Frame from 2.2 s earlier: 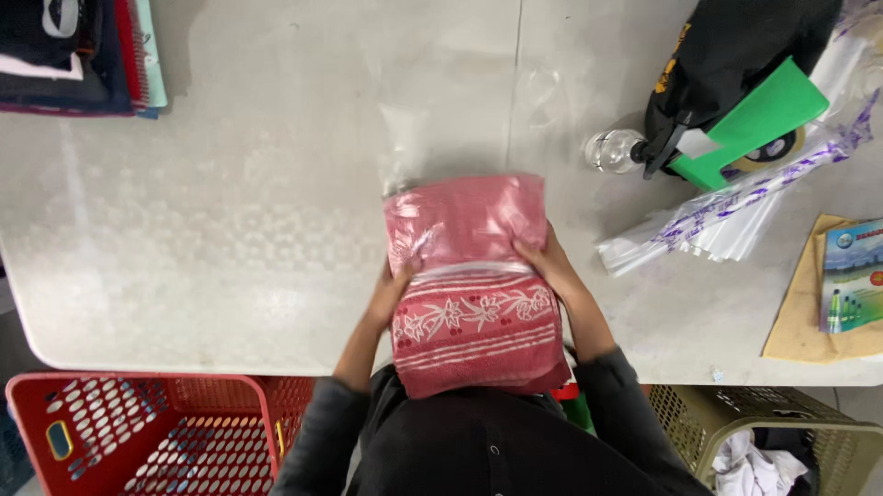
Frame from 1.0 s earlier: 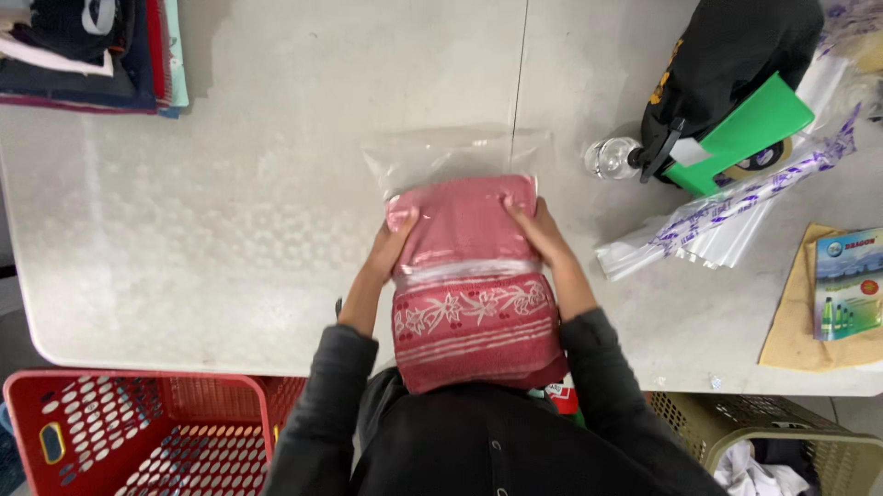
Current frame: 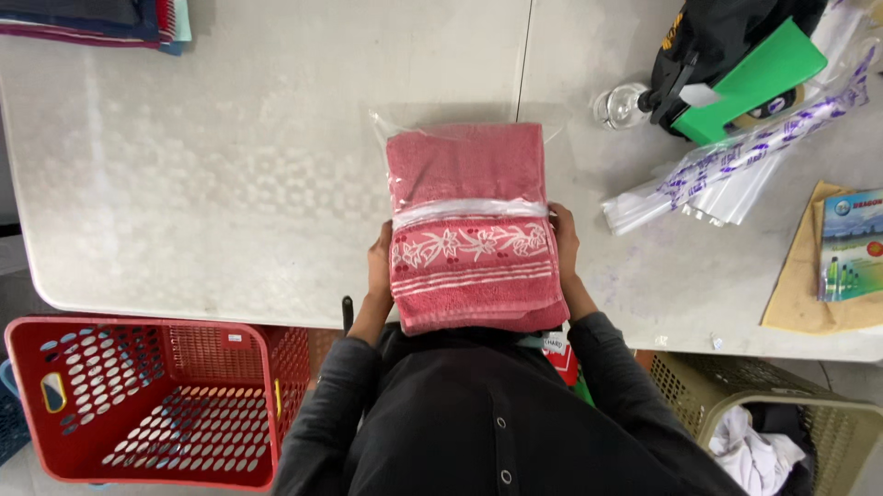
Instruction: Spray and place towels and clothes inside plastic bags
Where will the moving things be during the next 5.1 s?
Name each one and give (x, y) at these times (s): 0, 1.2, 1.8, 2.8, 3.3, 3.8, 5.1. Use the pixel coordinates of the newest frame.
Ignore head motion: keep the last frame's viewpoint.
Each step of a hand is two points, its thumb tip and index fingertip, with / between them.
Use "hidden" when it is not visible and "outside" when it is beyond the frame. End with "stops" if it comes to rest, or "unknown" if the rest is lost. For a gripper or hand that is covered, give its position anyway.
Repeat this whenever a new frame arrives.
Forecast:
folded laundry stack with pink towel: (472, 229) (471, 241) (471, 241) (469, 232) (469, 240) (476, 248) (476, 248)
clear plastic bag: (466, 165) (465, 187) (467, 204) (464, 185) (463, 194) (468, 194) (474, 211)
left hand: (410, 247)/(399, 229) (411, 271)/(401, 259) (416, 281)/(419, 281) (419, 253)/(420, 243) (402, 278)/(396, 271) (418, 300)/(408, 283) (467, 331)/(456, 310)
right hand: (535, 233)/(553, 209) (540, 247)/(553, 242) (547, 281)/(544, 278) (527, 249)/(524, 241) (537, 269)/(545, 270) (548, 267)/(550, 257) (541, 283)/(549, 273)

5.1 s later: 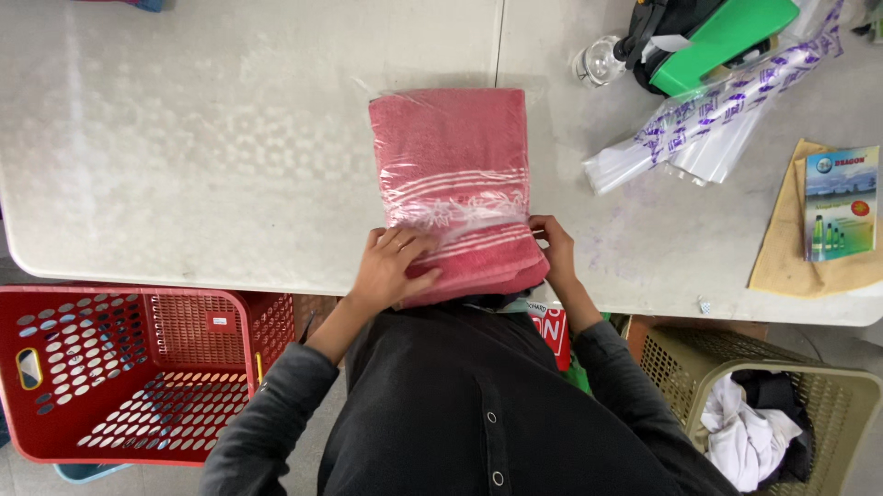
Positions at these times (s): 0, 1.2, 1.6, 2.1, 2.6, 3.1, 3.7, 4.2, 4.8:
folded laundry stack with pink towel: (454, 196) (454, 196) (454, 196) (454, 196) (445, 218) (448, 215) (407, 194) (372, 198) (372, 198)
clear plastic bag: (450, 158) (454, 184) (455, 192) (452, 201) (445, 212) (448, 209) (408, 176) (370, 148) (374, 146)
left hand: (443, 277)/(432, 256) (443, 273)/(435, 281) (436, 304)/(426, 296) (387, 271)/(373, 259) (371, 200)/(394, 200) (368, 275)/(383, 265) (337, 236)/(351, 217) (317, 228)/(323, 212) (317, 238)/(316, 224)
right hand: (522, 240)/(529, 230) (509, 264)/(521, 273) (507, 299)/(522, 280) (537, 292)/(542, 268) (490, 196)/(523, 179) (533, 284)/(525, 257) (467, 253)/(489, 209) (515, 246)/(509, 237) (447, 225)/(444, 219)

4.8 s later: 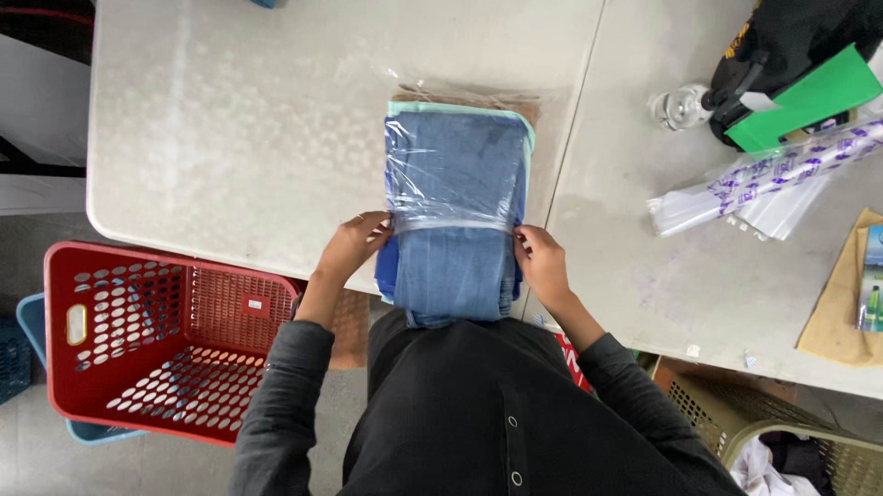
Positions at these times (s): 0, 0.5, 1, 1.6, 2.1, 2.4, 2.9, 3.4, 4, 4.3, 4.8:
folded laundry stack with pink towel: (454, 211) (454, 211) (454, 211) (454, 211) (454, 211) (454, 211) (454, 211) (452, 209) (463, 176) (447, 102) (436, 46)
clear plastic bag: (458, 158) (457, 158) (456, 175) (455, 179) (452, 182) (451, 187) (453, 201) (455, 196) (465, 167) (446, 85) (438, 32)
left hand: (389, 238)/(391, 225) (384, 238)/(382, 234) (372, 277)/(376, 277) (411, 302)/(390, 290) (412, 300)/(402, 302) (411, 303)/(402, 303) (397, 315)/(391, 321) (391, 296)/(379, 254) (319, 186)/(330, 162) (186, 28)/(177, 36) (434, 7)/(448, 20)
right hand: (518, 243)/(517, 238) (511, 256)/(508, 252) (517, 277)/(511, 274) (503, 259)/(502, 254) (505, 261)/(497, 262) (508, 269)/(506, 272) (498, 337)/(498, 334) (498, 290)/(502, 278) (598, 217)/(592, 248) (719, 57)/(696, 103) (436, 74)/(452, 37)

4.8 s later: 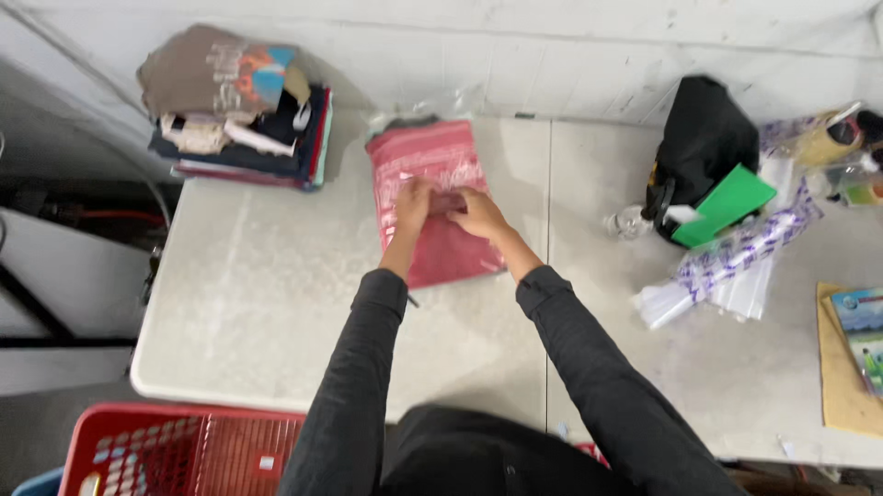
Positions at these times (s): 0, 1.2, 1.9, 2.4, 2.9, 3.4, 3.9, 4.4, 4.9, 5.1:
folded laundry stack with pink towel: (435, 201) (477, 89) (478, 111) stops
clear plastic bag: (435, 193) (478, 80) (479, 108) stops
folded clothes stack with brown printed T-shirt: (237, 105) (237, 105) (237, 105) (231, 101) (241, 108) (285, 190) (420, 314) (442, 326) (443, 348) (443, 345)
left hand: (433, 177)/(442, 184) (407, 100)/(392, 56) (270, 216)/(263, 210) (130, 136)/(165, 171) (165, 139)/(179, 165) (206, 231)/(225, 240) (348, 397)/(356, 383) (353, 335)/(319, 319) (472, 383)/(431, 328) (472, 379)/(431, 325)
right hand: (438, 218)/(446, 194) (532, 84)/(554, 49) (404, 187)/(412, 158) (334, 142)/(341, 153) (328, 135)/(335, 148) (368, 199)/(374, 205) (497, 286)/(479, 300) (497, 238)/(484, 216) (470, 354)/(458, 315) (476, 342)/(470, 299)

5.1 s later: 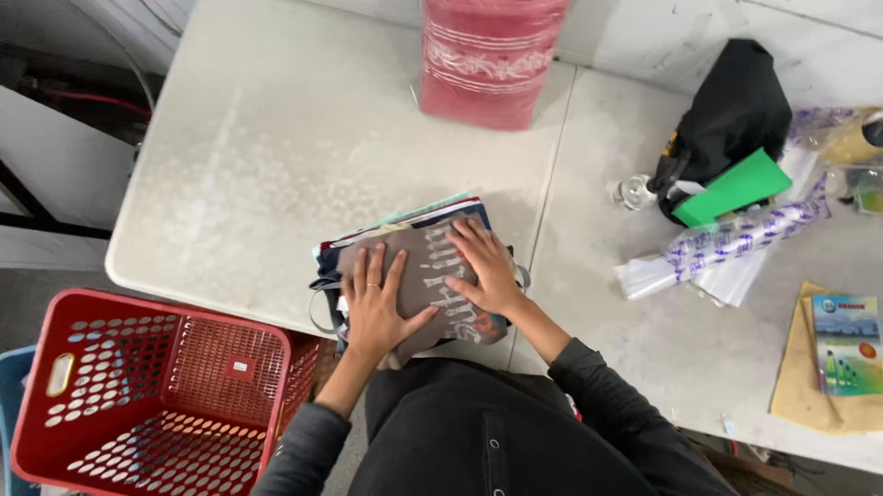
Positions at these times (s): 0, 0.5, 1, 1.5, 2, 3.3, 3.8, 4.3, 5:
folded clothes stack with brown printed T-shirt: (414, 282) (433, 273) (424, 279) (412, 305) (403, 321) (402, 277) (395, 267) (378, 277) (398, 272)
clear spray bottle with black trigger: (642, 192) (642, 192) (640, 217) (515, 419) (445, 444) (555, 186) (423, 145) (319, 212) (504, 178)
left hand: (437, 320)/(404, 261) (460, 320)/(469, 257) (463, 304)/(473, 261) (413, 255)/(444, 254) (434, 274)/(455, 263) (445, 306)/(432, 272) (446, 304)/(428, 267) (441, 303)/(424, 267) (454, 304)/(442, 271)
right hand: (447, 284)/(448, 241) (632, 202)/(686, 186) (637, 215)/(662, 190) (499, 418)/(501, 403) (429, 450)/(427, 434) (530, 197)/(517, 198) (390, 153)/(386, 173) (290, 240)/(293, 233) (471, 182)/(464, 154)

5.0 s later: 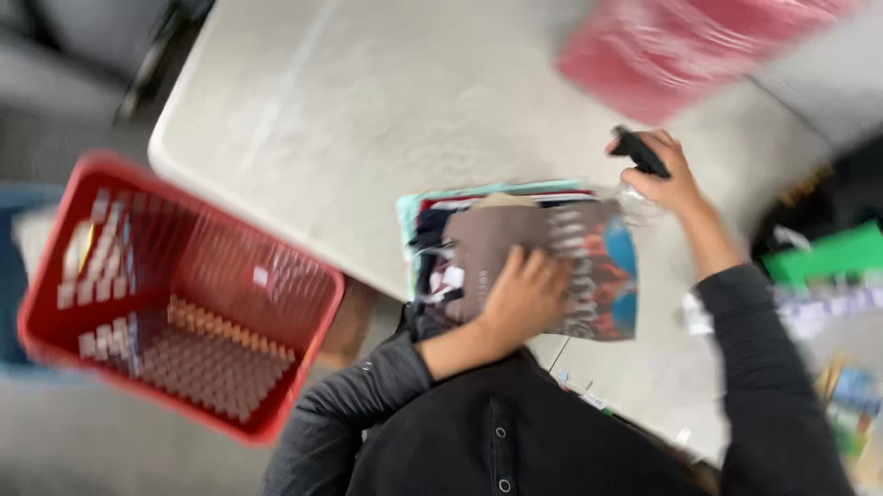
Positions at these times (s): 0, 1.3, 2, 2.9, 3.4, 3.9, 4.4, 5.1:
folded clothes stack with brown printed T-shirt: (521, 265) (539, 255) stops
clear spray bottle with black trigger: (639, 182) (642, 236) stops
purple-printed pack of plastic bags: (800, 303) (800, 303) (800, 303) (852, 294) (819, 289) (800, 291) (777, 290) (777, 290)
left hand: (574, 312)/(569, 275) (500, 209)/(481, 208) (764, 406)/(783, 388) (724, 362)/(738, 341) (717, 379)/(724, 350) (735, 355)/(722, 318) (713, 358)/(738, 340) (726, 336)/(758, 324)
right hand: (616, 182)/(616, 148) (623, 260)/(609, 254) (796, 331)/(829, 326) (815, 314)/(822, 308) (767, 298)/(810, 281) (746, 290)/(796, 272) (759, 336)/(770, 320) (771, 326)/(783, 317)

